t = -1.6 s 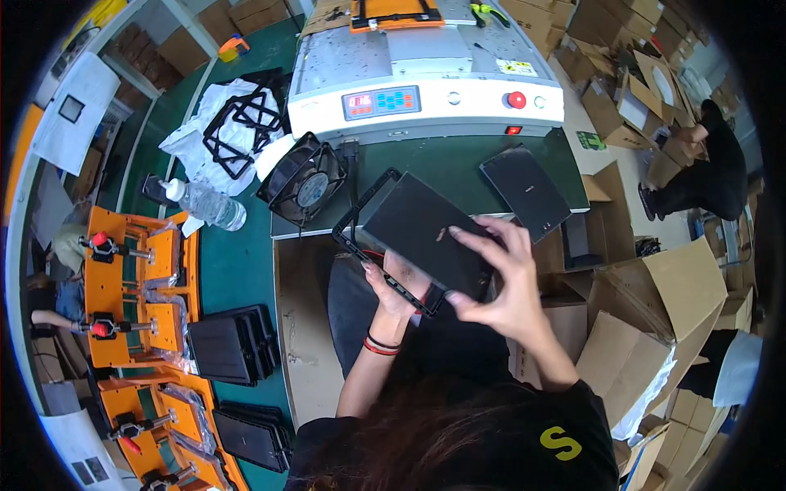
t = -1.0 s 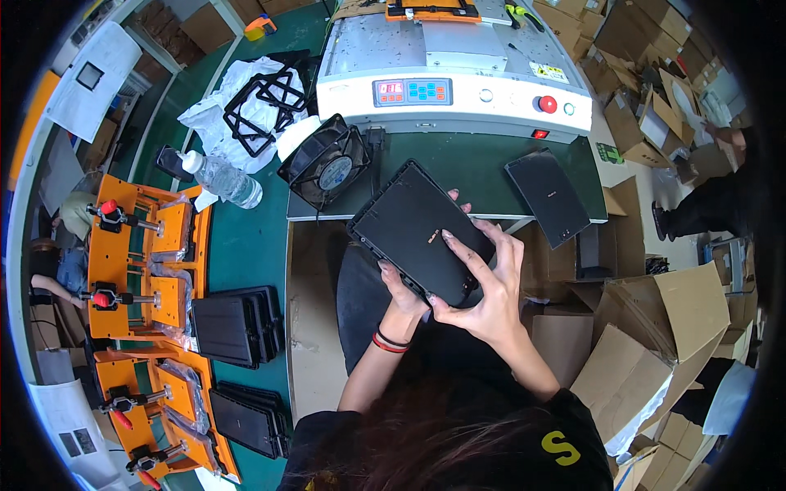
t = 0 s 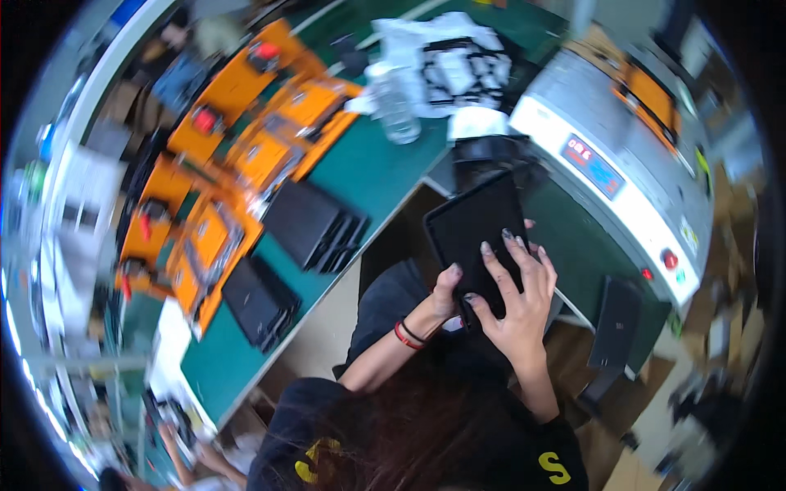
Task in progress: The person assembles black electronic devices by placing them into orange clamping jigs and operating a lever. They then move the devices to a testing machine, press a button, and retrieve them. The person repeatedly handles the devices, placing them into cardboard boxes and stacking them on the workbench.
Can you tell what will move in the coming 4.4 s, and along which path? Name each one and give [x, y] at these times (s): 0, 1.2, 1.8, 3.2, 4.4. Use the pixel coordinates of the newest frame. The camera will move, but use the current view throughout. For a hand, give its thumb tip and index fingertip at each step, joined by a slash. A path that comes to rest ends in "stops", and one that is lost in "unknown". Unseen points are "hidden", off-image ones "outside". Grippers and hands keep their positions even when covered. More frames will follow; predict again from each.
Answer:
black tablet back panel: [479, 239] [294, 200] [323, 160] [334, 97] [316, 118]
black plastic tablet frame: [479, 242] [294, 200] [324, 162] [334, 98] [317, 119]
assembled black tablet shell: hidden hidden hidden [324, 115] [181, 213]
red-handled toggle clamp lever: [264, 54] [264, 54] [245, 29] [233, 32] [233, 32]
left hand: [454, 269]/[513, 217] [195, 204]/[166, 200] outside/[243, 19] [328, 131]/[327, 124] [140, 251]/[145, 240]
right hand: [471, 292]/[484, 248] [337, 259]/[333, 234] [357, 197]/[346, 181] [343, 119]/[342, 112] [327, 118]/[333, 118]

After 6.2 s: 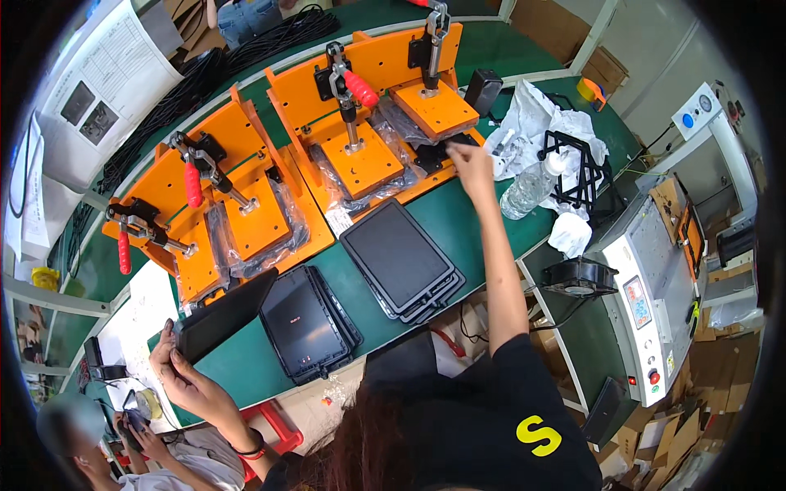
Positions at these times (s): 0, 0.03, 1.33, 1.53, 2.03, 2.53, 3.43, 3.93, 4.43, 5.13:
assembled black tablet shell: [225, 317] [223, 318] [224, 316] [242, 310] [291, 314] [299, 316] stops
black plastic tablet frame: hidden hidden hidden hidden hidden hidden hidden hidden outside [583, 419]
left hand: [169, 353]/[175, 348] [167, 355]/[173, 351] [173, 375]/[179, 361] [208, 376]/[205, 347] [328, 365]/[285, 365] [331, 380]/[285, 379] [486, 342]/[490, 338] [504, 360]/[508, 357] [517, 397]/[525, 395] [560, 391]/[586, 365]
right hand: [453, 143]/[454, 144] [456, 134]/[456, 135] [296, 296]/[291, 261] [298, 275]/[288, 247] [285, 247]/[290, 245] [292, 270]/[288, 262] outside outside outside [603, 431]/[593, 421]

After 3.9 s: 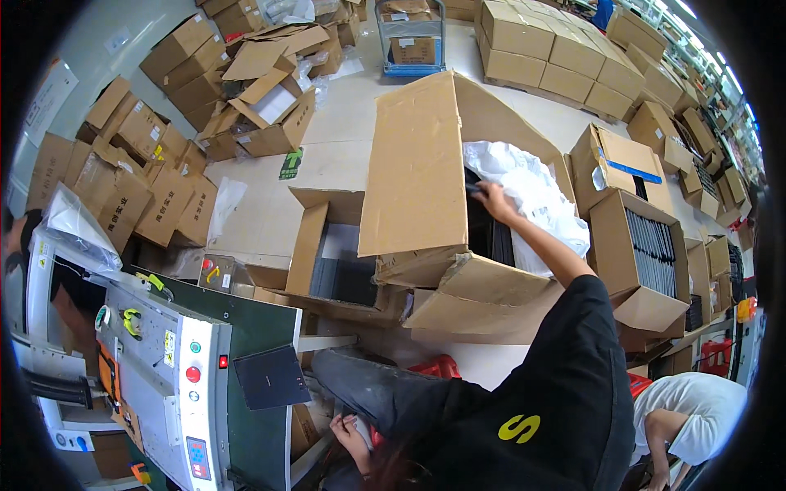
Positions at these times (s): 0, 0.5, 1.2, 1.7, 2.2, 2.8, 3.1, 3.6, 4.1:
black plastic tablet frame: hidden [526, 138] outside outside outside [261, 483] [262, 468] stops
left hand: [344, 420]/[340, 415] [354, 417]/[346, 408] outside/[275, 487] outside outside outside outside outside outside
right hand: [473, 194]/[475, 188] [574, 131]/[550, 124] [280, 461]/[288, 462] [308, 475]/[277, 479] [348, 480]/[328, 481] [286, 440]/[278, 438] [282, 429]/[274, 427] [303, 442]/[289, 439] [305, 443]/[288, 441]

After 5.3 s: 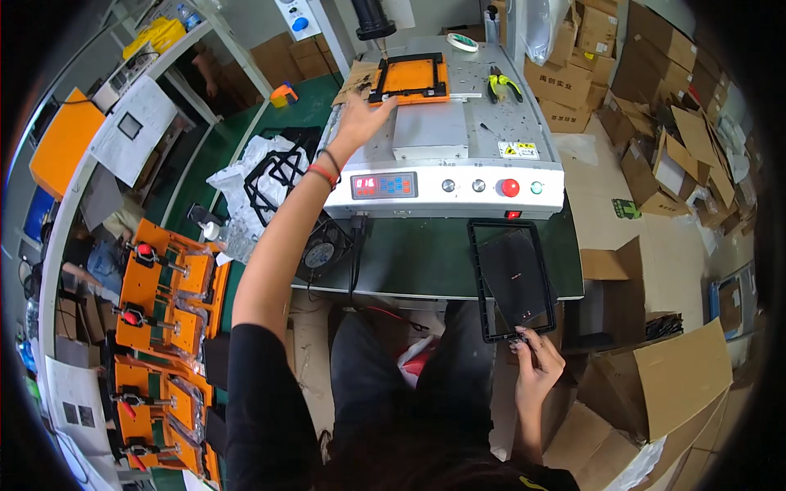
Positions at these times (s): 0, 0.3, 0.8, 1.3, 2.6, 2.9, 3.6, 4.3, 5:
black plastic tablet frame: [511, 280] [529, 284] [526, 281] [544, 280] [400, 100] stops
black plastic tablet frame: [410, 77] [410, 77] [410, 77] [412, 80] [326, 286] [402, 307] [403, 400] [379, 330] [378, 316]
black tablet back panel: [513, 275] [513, 275] [513, 275] [513, 275] [513, 275] [513, 275] [513, 275] [518, 280] [388, 313]
left hand: [397, 97]/[358, 91] [411, 85]/[360, 79] [420, 80]/[370, 75] [439, 81]/[379, 61] [343, 340]/[294, 275] [411, 362]/[365, 284] [341, 384]/[454, 405] [337, 347]/[422, 302] [342, 349]/[405, 283]
right hand: [518, 343]/[522, 328] [531, 349]/[535, 335] [526, 347]/[531, 332] [534, 343]/[542, 329] [529, 226]/[544, 199] [502, 245]/[540, 202] [454, 387]/[426, 318] [550, 308]/[572, 267] [395, 377]/[414, 328]

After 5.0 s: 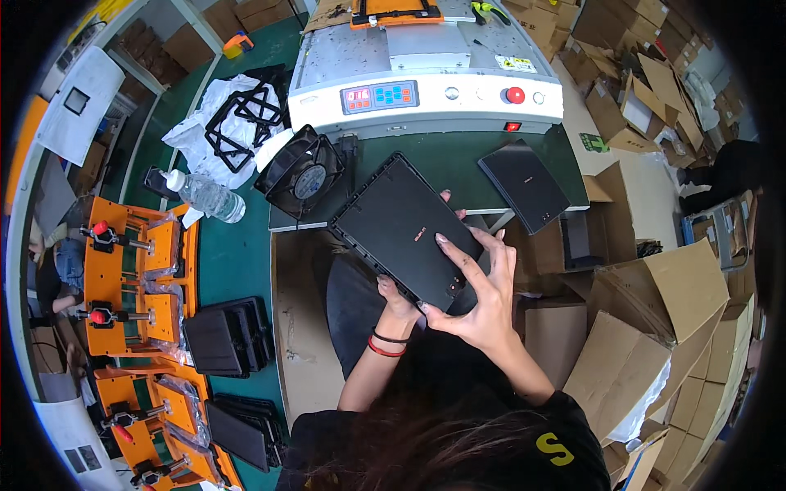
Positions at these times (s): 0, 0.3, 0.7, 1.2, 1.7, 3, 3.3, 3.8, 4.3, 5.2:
black plastic tablet frame: [403, 233] [406, 235] [418, 239] [342, 254] [232, 463] [188, 403] [182, 392] [184, 384] [184, 383] [179, 356]
black tablet back panel: [409, 231] [408, 231] [416, 238] [345, 250] [238, 454] [195, 389] [189, 377] [190, 370] [190, 370] [188, 340]
left hand: [369, 280]/[422, 195] [364, 277]/[422, 194] [385, 289]/[446, 206] [336, 289]/[364, 213] outside/[211, 446] [211, 461]/[209, 456] [210, 418]/[205, 412] [203, 415]/[194, 403] [207, 412]/[200, 407] [205, 390]/[199, 386]
right hand: [427, 308]/[444, 242] [423, 301]/[441, 239] [429, 294]/[429, 246] [391, 286]/[365, 252] [267, 445]/[252, 441] [202, 408]/[203, 405] [197, 395]/[199, 395] [199, 387]/[200, 387] [198, 385]/[199, 385] [192, 354]/[195, 355]

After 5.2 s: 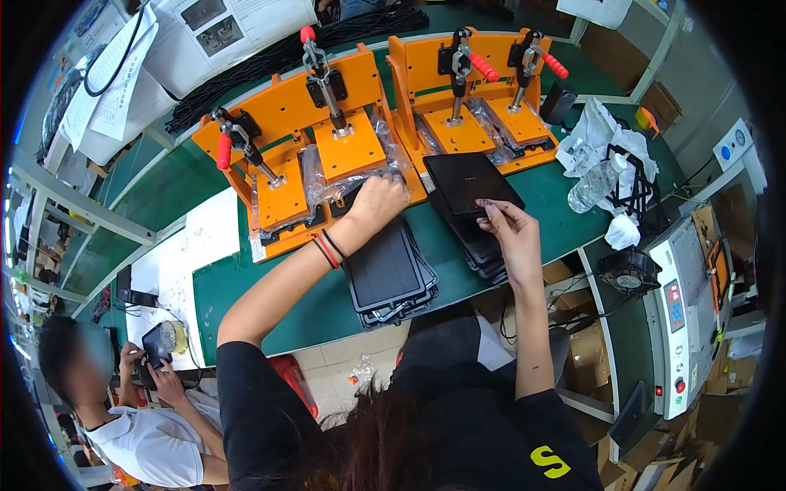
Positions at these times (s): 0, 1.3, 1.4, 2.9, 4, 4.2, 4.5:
black plastic tablet frame: [473, 184] [354, 193] [355, 193] hidden hidden hidden hidden
black tablet back panel: [473, 183] [353, 190] [355, 190] hidden hidden hidden hidden
assembled black tablet shell: [362, 191] [269, 312] [269, 312] [279, 306] [381, 255] [385, 250] [353, 247]
stack of black tablet shells: [392, 274] [392, 274] [392, 274] [392, 274] [392, 274] [389, 270] [357, 264]
left hand: [391, 196]/[393, 188] [306, 332]/[302, 322] [307, 331]/[303, 321] [254, 316]/[237, 315] [328, 257]/[349, 260] [353, 238]/[375, 243] [303, 253]/[327, 239]
right hand: [489, 205]/[479, 203] [384, 188]/[374, 178] [385, 190]/[375, 180] [289, 279]/[295, 248] [420, 224]/[422, 232] [401, 222]/[414, 242] [373, 235]/[394, 221]

